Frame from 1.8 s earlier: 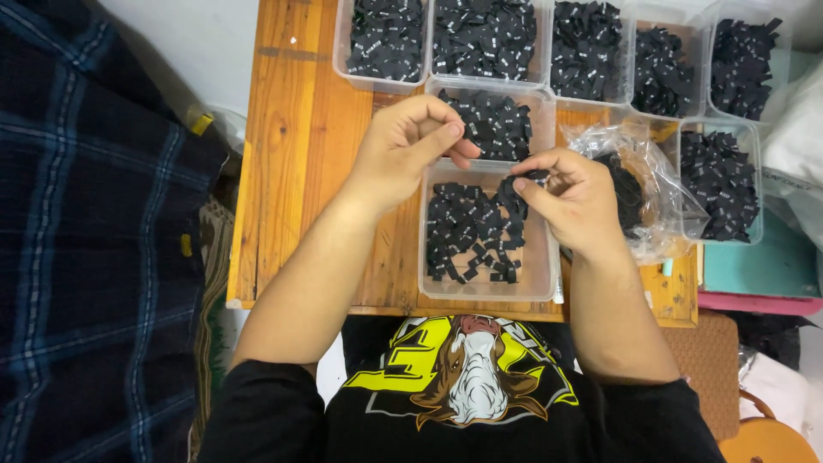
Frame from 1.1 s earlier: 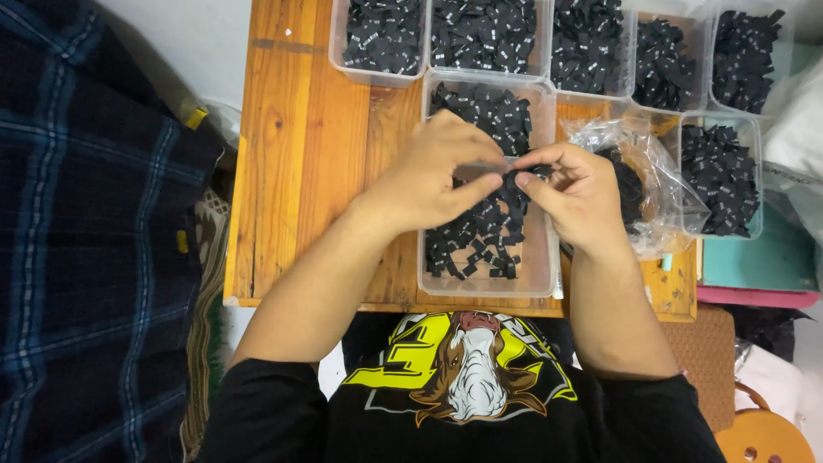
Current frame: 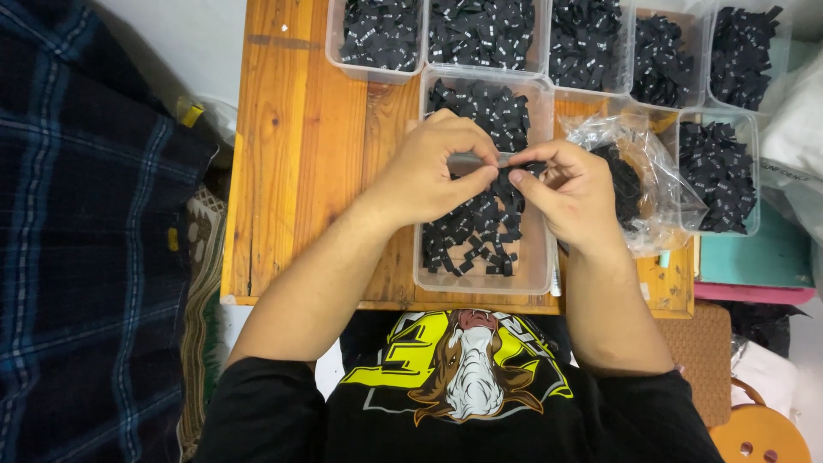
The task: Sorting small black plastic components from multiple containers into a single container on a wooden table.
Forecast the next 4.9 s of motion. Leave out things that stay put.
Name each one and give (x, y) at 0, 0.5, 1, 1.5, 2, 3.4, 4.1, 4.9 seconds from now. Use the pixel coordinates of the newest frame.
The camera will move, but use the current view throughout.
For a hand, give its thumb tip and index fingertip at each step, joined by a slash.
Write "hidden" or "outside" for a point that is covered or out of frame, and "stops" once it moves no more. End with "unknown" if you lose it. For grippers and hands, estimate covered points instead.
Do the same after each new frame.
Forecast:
left hand: (494, 170)/(496, 171) (478, 156)/(476, 159) (475, 138)/(481, 131) (500, 191)/(492, 189) (483, 162)/(484, 167) (495, 178)/(493, 178) (494, 177)/(491, 172) (478, 133)/(483, 131)

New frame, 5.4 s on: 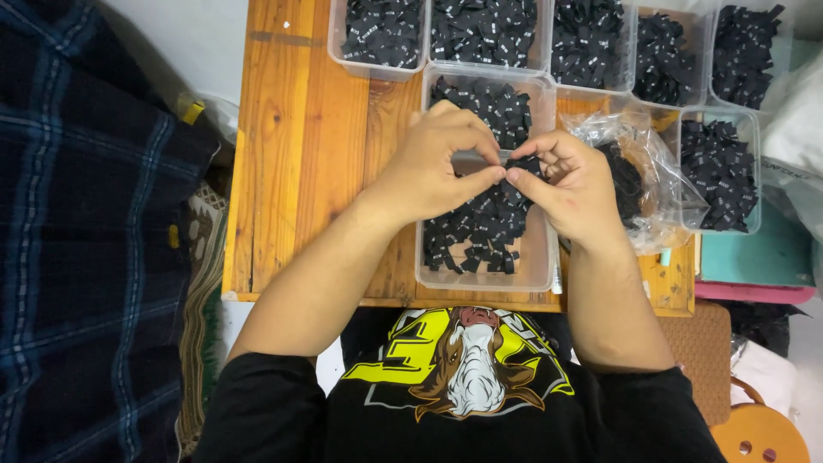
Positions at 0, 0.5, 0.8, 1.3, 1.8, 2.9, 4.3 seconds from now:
left hand: (502, 170)/(497, 166) (501, 166)/(496, 167) (497, 161)/(492, 164) (489, 145)/(486, 146) (483, 133)/(484, 137) (501, 180)/(484, 176) (486, 146)/(482, 154)
right hand: (514, 173)/(521, 152) (503, 175)/(504, 158) (501, 182)/(501, 166) (504, 179)/(502, 168) (497, 175)/(494, 166) (509, 165)/(505, 150) (506, 162)/(506, 155)

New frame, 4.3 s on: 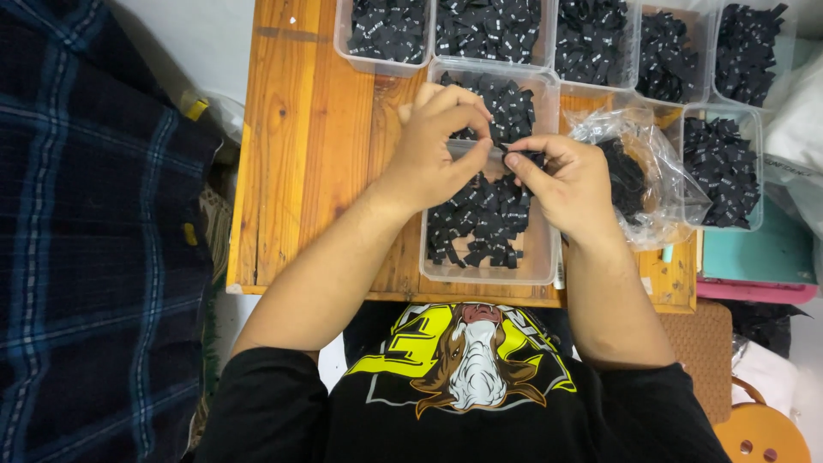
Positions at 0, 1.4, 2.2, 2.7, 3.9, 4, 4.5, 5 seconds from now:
bunch of small black tags: (530, 159) (522, 171) (520, 173) (522, 175) (512, 182) stops
left hand: (490, 140)/(486, 148) (507, 166)/(499, 161) (490, 146)/(491, 149) (490, 138)/(486, 140) (482, 120)/(475, 129) (481, 118)/(474, 129) (425, 208)/(451, 229) (650, 417)/(673, 417)
right hand: (509, 156)/(509, 150) (496, 170)/(495, 164) (493, 170)/(495, 167) (492, 171)/(493, 168) (487, 180)/(484, 175) stops

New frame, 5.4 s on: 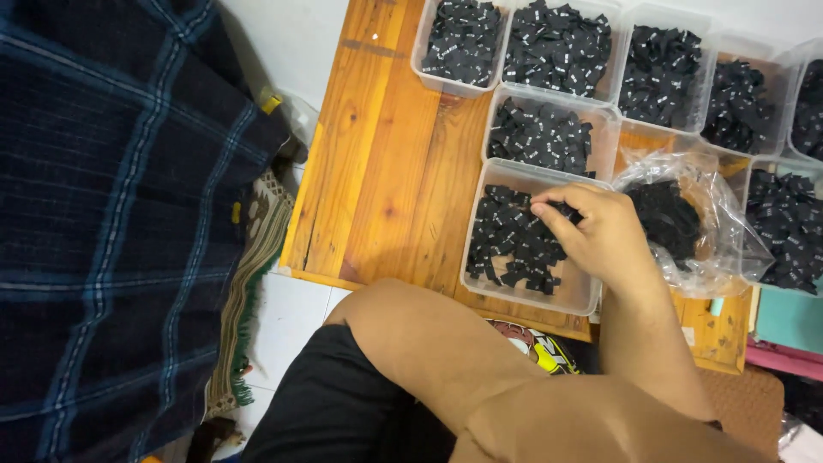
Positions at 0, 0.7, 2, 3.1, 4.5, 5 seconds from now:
bunch of small black tags: (564, 211) (571, 209) (566, 215) (561, 216) (538, 217) (538, 218)
left hand: (714, 403)/(726, 400) (657, 335)/(666, 325) (524, 134)/(522, 128) (537, 141)/(536, 130) (526, 135)/(529, 138) (509, 134)/(545, 120)
right hand: (537, 206)/(535, 203) (542, 205)/(540, 200) (540, 205)/(542, 202) (533, 207)/(536, 202) (529, 222)/(531, 215) (529, 222)/(531, 216)

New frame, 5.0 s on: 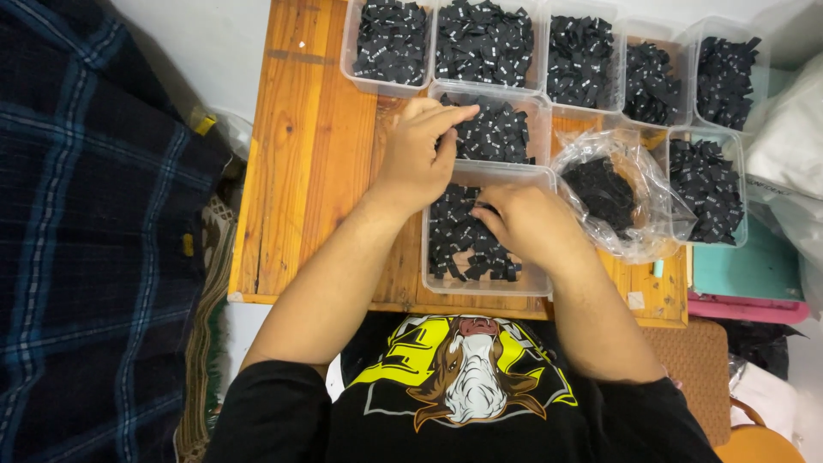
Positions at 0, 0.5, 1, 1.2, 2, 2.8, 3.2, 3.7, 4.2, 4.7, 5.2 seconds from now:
bunch of small black tags: (487, 208) (492, 206) (512, 192) (511, 193) (493, 218) hidden hidden hidden hidden hidden hidden
small black tag: hidden hidden (495, 183) (493, 185) (483, 174) (478, 156) hidden hidden hidden hidden hidden
left hand: (446, 130)/(478, 112) (471, 140)/(488, 126) (494, 187)/(487, 176) (489, 184)/(486, 182) (483, 175)/(485, 158) (480, 153)/(478, 151) (472, 142)/(482, 132) (484, 171)/(488, 165) (495, 198)/(485, 190) (488, 187)/(482, 187) (489, 190)/(484, 189)
right hand: (479, 213)/(481, 207) (480, 208)/(480, 200) (499, 194)/(504, 168) (492, 191)/(501, 173) (467, 226)/(478, 211) (483, 202)/(481, 188) (486, 217)/(487, 219) (490, 194)/(485, 189) (491, 199)/(510, 198) (491, 194)/(502, 187) (493, 195)/(509, 192)

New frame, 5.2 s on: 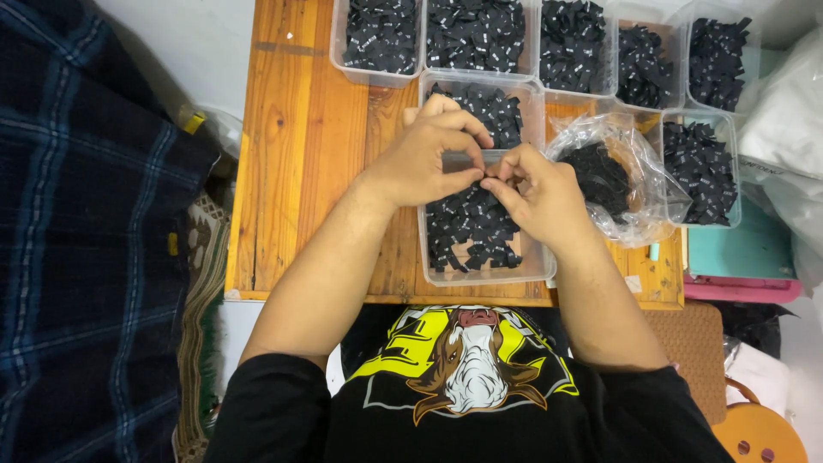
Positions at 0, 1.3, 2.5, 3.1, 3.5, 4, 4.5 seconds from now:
small black tag: hidden hidden hidden hidden hidden (493, 170) (481, 135)
left hand: (485, 178)/(480, 177) (471, 133)/(470, 126) (469, 131)/(466, 120) (466, 127)/(464, 127) (466, 129)/(482, 123) (488, 174)/(481, 172) (483, 137)/(479, 143)
right hand: (489, 184)/(505, 180) (481, 187)/(472, 171) (483, 219)/(482, 210) (485, 210)/(475, 194) (491, 205)/(471, 189) (499, 174)/(519, 166) (497, 178)/(503, 157)

